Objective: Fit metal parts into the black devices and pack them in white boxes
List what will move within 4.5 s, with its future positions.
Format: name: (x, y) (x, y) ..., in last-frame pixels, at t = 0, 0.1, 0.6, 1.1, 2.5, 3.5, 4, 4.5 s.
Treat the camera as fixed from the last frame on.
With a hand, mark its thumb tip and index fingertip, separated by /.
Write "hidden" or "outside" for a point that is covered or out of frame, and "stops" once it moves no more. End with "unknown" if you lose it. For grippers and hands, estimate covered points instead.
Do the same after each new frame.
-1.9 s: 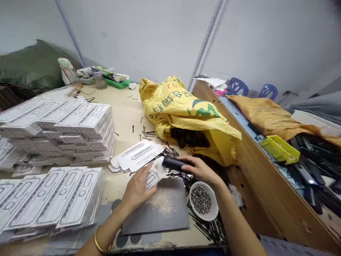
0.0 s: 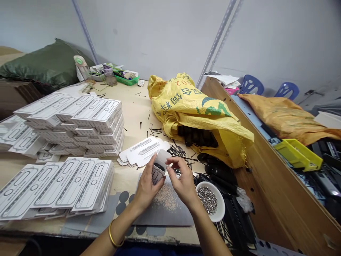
white printed box: (158, 171) (156, 172) (155, 174) (108, 168) (78, 185) hidden hidden hidden
low stack of white boxes: (59, 188) (59, 188) (59, 188) (59, 188) (51, 190) hidden hidden hidden
left hand: (163, 176)/(155, 155) (162, 175)/(156, 157) (162, 178)/(152, 157) (125, 158)/(105, 152) (116, 188)/(99, 180) (162, 160)/(155, 148) unknown
right hand: (170, 167)/(168, 161) (169, 165)/(171, 157) (160, 168)/(157, 165) (181, 176)/(179, 168) (191, 180)/(190, 175) (215, 187)/(212, 184) (205, 184)/(200, 183) (203, 185)/(199, 186)

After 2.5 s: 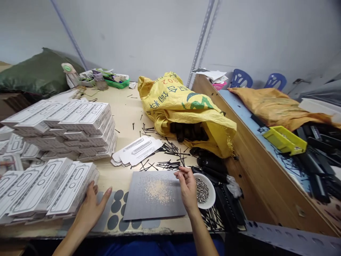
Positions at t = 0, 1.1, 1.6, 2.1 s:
left hand: (110, 187)/(93, 182) (152, 157)/(146, 147) unknown
right hand: (181, 173)/(180, 169) (205, 178)/(203, 176) (196, 177)/(192, 177) (194, 178)/(191, 179)

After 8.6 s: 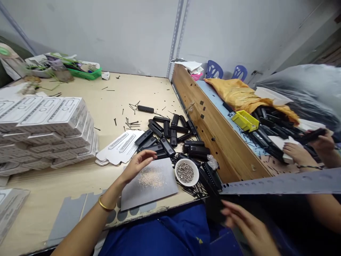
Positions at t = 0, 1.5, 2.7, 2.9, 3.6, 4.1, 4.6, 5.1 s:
black oblong device: hidden (142, 155) (139, 162) (165, 170) (154, 171) stops
white printed box: hidden hidden hidden (129, 145) (126, 149) (124, 149) (144, 180) (146, 199)
left hand: (154, 159)/(158, 154) (145, 153)/(147, 149) (147, 166)/(144, 158) (166, 175)/(165, 166) (128, 152)/(123, 141) (125, 154)/(121, 142) (150, 167)/(145, 155) (154, 176)/(138, 160)

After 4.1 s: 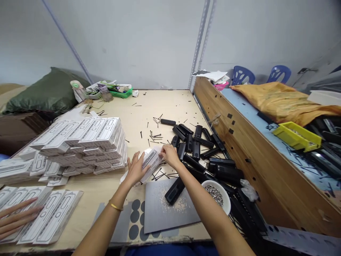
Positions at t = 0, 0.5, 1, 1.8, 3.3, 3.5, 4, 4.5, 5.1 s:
black oblong device: (175, 190) (175, 190) (176, 189) (177, 188) (165, 176) (166, 178) (167, 181) hidden hidden
white printed box: (150, 161) (168, 202) (170, 223) (145, 172) (164, 180) (166, 181) (167, 186) (169, 184) (163, 182)
left hand: (150, 165)/(147, 154) (174, 186)/(169, 170) (178, 196)/(162, 174) (159, 184)/(151, 171) (170, 186)/(160, 165) (171, 186)/(161, 165) (172, 190)/(168, 175) (173, 188)/(163, 166) (168, 183)/(162, 167)
right hand: (161, 154)/(162, 154) (182, 173)/(182, 171) (179, 178)/(178, 183) (171, 191)/(163, 187) unknown

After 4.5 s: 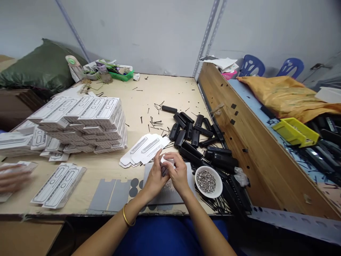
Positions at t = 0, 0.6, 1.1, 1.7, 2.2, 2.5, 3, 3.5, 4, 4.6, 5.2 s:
white printed box: (166, 167) (160, 165) (160, 168) (109, 180) stops
black oblong device: (192, 151) (192, 151) (192, 151) (192, 151) (180, 156) (170, 161) (164, 160) (174, 177) (167, 181) stops
white printed box: hidden hidden hidden (152, 146) (152, 146) (152, 146) (152, 146) (152, 146) (152, 145) (144, 164) (158, 183)
left hand: (169, 170)/(161, 150) (165, 165)/(159, 151) (167, 168)/(159, 152) (169, 158)/(172, 150) (182, 156)/(180, 149) (167, 157)/(170, 156) (164, 162)/(161, 155) (179, 177)/(174, 172) (149, 155)/(147, 144) (149, 156)/(160, 159) (166, 164)/(162, 155)
right hand: (165, 160)/(164, 158) (161, 166)/(157, 159) (159, 171)/(157, 161) (201, 176)/(198, 178) (196, 170)/(194, 170) (186, 172)/(184, 172) (181, 175)/(183, 172) (192, 166)/(191, 169) (157, 149)/(163, 141) (160, 144)/(165, 145) (173, 157)/(171, 163)

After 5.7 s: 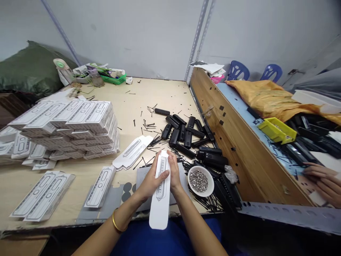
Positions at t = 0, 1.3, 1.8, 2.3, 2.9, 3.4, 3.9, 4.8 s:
white printed box: (100, 187) (100, 187) (100, 187) (100, 187) (100, 187) (100, 187) (100, 187) (72, 197)
black oblong device: hidden hidden (163, 173) (165, 159) (159, 163) (160, 166) hidden hidden
white printed box: (161, 188) (151, 200) (139, 156) (156, 168) (158, 167) (161, 169) (156, 166) hidden
left hand: (169, 169)/(163, 155) (166, 173)/(153, 152) (147, 164)/(138, 149) (156, 173)/(155, 155) (164, 169)/(156, 150) (165, 173)/(162, 161) (163, 168)/(155, 153) (100, 173)/(89, 164)
right hand: (170, 156)/(167, 154) (168, 166)/(164, 167) (159, 187)/(152, 185) (168, 151)/(172, 152) (179, 146)/(180, 144) (164, 157)/(166, 153) (157, 169)/(154, 164) (197, 172)/(195, 173)

